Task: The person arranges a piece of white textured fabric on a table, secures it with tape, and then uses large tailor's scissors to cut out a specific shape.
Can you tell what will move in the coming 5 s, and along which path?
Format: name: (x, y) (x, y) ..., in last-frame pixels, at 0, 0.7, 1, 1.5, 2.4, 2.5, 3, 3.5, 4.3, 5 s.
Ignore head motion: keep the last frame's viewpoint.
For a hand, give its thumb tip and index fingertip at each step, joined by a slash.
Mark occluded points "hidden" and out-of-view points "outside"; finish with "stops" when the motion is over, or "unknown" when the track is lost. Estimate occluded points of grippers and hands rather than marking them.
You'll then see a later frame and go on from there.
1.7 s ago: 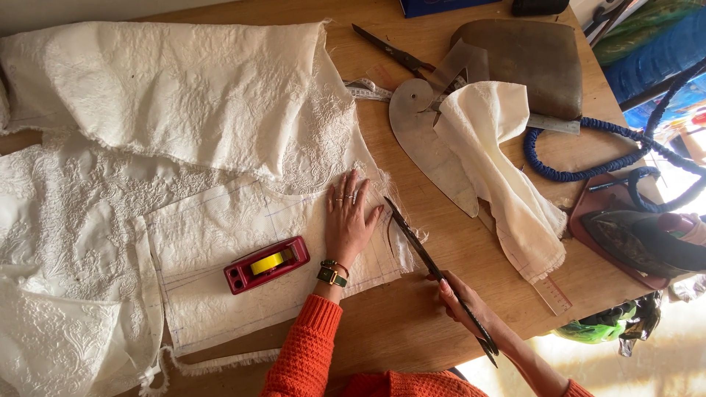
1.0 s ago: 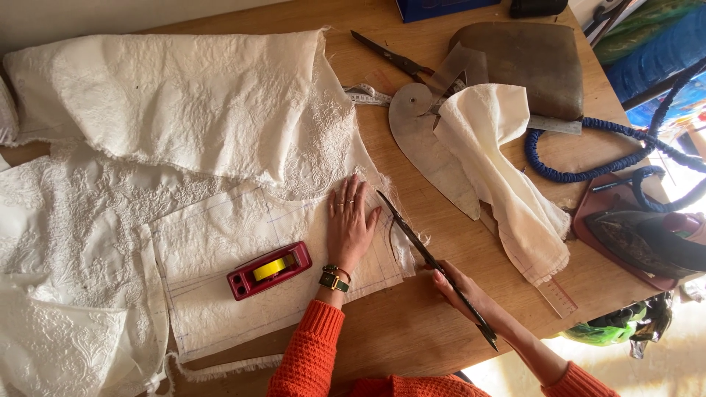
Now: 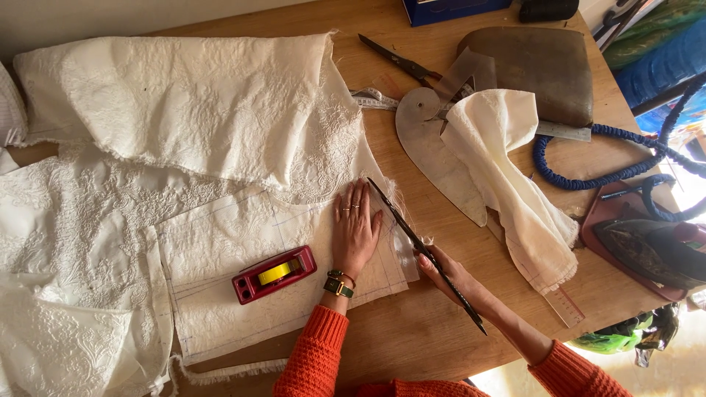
large black tailor's scissors: (425, 251) (422, 250) (431, 249) (467, 198) (454, 264) (458, 264) (500, 258) (479, 211) (443, 144) (428, 143)
small white fabric scrap: (407, 255) (407, 255) (407, 255) (407, 255) (407, 255) (407, 255) (414, 218) stops
right hand: (416, 252)/(415, 251) (415, 249)/(411, 254) (432, 254)/(425, 261) (480, 202)/(484, 221) (464, 271)/(444, 278) (469, 270)/(447, 275) (508, 262)/(519, 290) (488, 214)/(493, 232) (460, 143)/(441, 146) (446, 144)/(424, 146)

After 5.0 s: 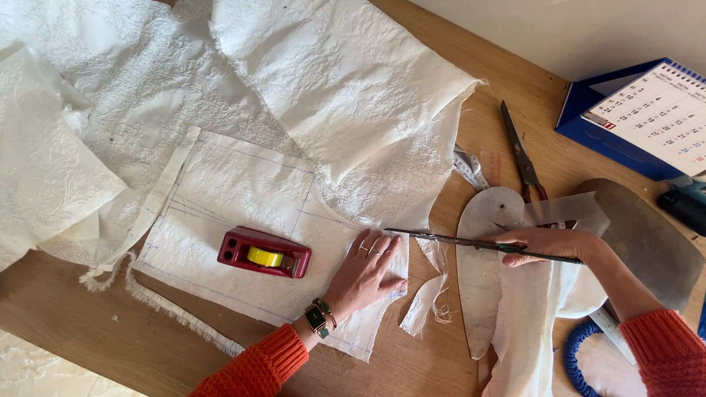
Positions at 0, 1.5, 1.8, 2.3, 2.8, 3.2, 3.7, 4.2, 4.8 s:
large black tailor's scissors: (485, 245) (463, 249) (462, 248) (459, 250) (455, 255) (444, 257) (441, 258) (427, 260) (418, 266)
large white textured fabric: (239, 101) (239, 101) (239, 101) (239, 101) (239, 101) (239, 101) (239, 101) (223, 98) (223, 96)
left hand: (407, 282)/(398, 235) (392, 281)/(375, 234) (392, 281)/(374, 234) (391, 281)/(374, 234) (390, 279)/(372, 238) (389, 280)/(370, 240) (371, 257)/(358, 241) (313, 198)/(318, 173) (319, 195)/(313, 164)
right hand: (502, 263)/(479, 242) (474, 266)/(453, 247) (471, 266)/(452, 247) (467, 268)/(449, 251) (463, 268)/(455, 253) (441, 269)/(435, 255) (433, 277)/(429, 263) (421, 272)/(428, 278) (418, 278)/(422, 282)

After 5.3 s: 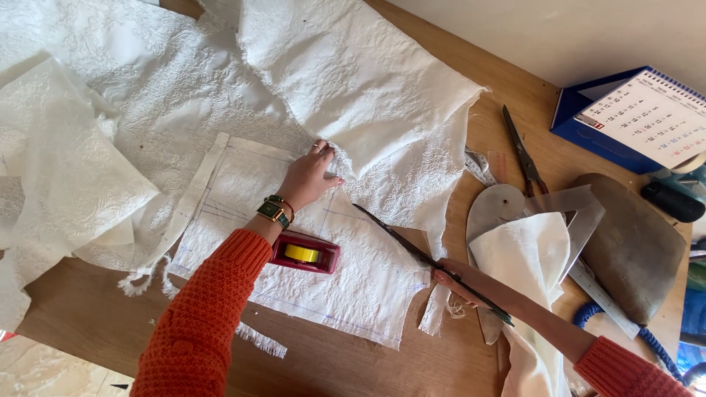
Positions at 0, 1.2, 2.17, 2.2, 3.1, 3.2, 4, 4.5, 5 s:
large black tailor's scissors: (432, 264) (397, 265) (370, 270) (369, 271) (350, 260) (350, 261) (349, 257) (388, 240) (410, 192)
large white textured fabric: (256, 105) (248, 95) (242, 80) (242, 80) (242, 80) (242, 80) (242, 81) (245, 90) (241, 91)
cream folded cloth: (529, 298) (493, 286) (419, 220) stops
left hand: (340, 181)/(335, 158) (340, 167)/(342, 142) (341, 167)/(341, 144) (341, 167)/(341, 145) (339, 165)/(340, 142) (340, 165)/(340, 143) (340, 165)/(340, 143) (329, 170)/(330, 152) (312, 182)/(326, 178)
right hand: (432, 270)/(432, 278) (389, 278)/(401, 287) (354, 274)/(378, 287) (352, 275)/(378, 288) (336, 256)/(351, 270) (337, 258)/(346, 274) (341, 250)/(342, 273) (392, 249)/(387, 246) (417, 197)/(408, 214)

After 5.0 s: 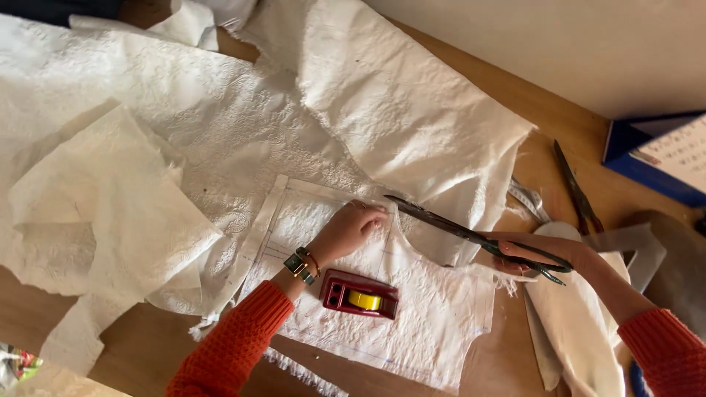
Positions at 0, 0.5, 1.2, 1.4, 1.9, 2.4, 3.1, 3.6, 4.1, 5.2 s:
large black tailor's scissors: (477, 237) (477, 224) (479, 223) (479, 222) (461, 216) (460, 217) (433, 210) (423, 210) (418, 209) (397, 200)
left hand: (375, 225)/(387, 220) (381, 237)/(396, 225) (382, 239)/(395, 226) (380, 240)/(393, 229) (358, 240)/(362, 214) (355, 237)/(356, 210) (337, 229)/(334, 201) (338, 228)/(329, 197) (336, 225)/(323, 196) (332, 221)/(298, 189)
right hand: (487, 245)/(473, 258) (500, 235)/(477, 227) (499, 234)/(476, 223) (500, 234)/(477, 227) (482, 227)/(460, 225) (479, 224)/(494, 235) (443, 215)/(438, 224) (433, 210)/(428, 223) (423, 209)/(426, 225) (407, 206)/(399, 203)

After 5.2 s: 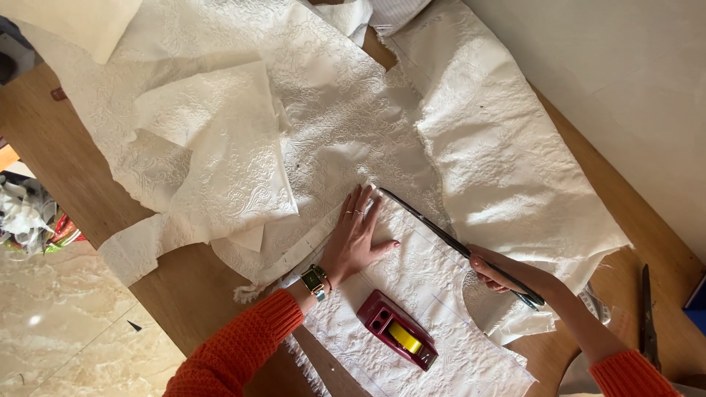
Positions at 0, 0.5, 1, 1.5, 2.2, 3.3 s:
large black tailor's scissors: (463, 250) (457, 247) (453, 244) (513, 315) outside outside
large white textured fabric: (397, 149) (397, 149) (397, 149) (397, 149) (397, 149) (374, 114)
left hand: (399, 244)/(379, 200) (397, 235)/(370, 190) (399, 235)/(369, 189) (380, 226)/(375, 193) (277, 310)/(263, 273) (283, 140)/(289, 131)
right hand: (472, 261)/(459, 252) (465, 258)/(453, 250) (458, 252)/(448, 247) (510, 344)/(503, 320) outside (499, 272)/(518, 256)

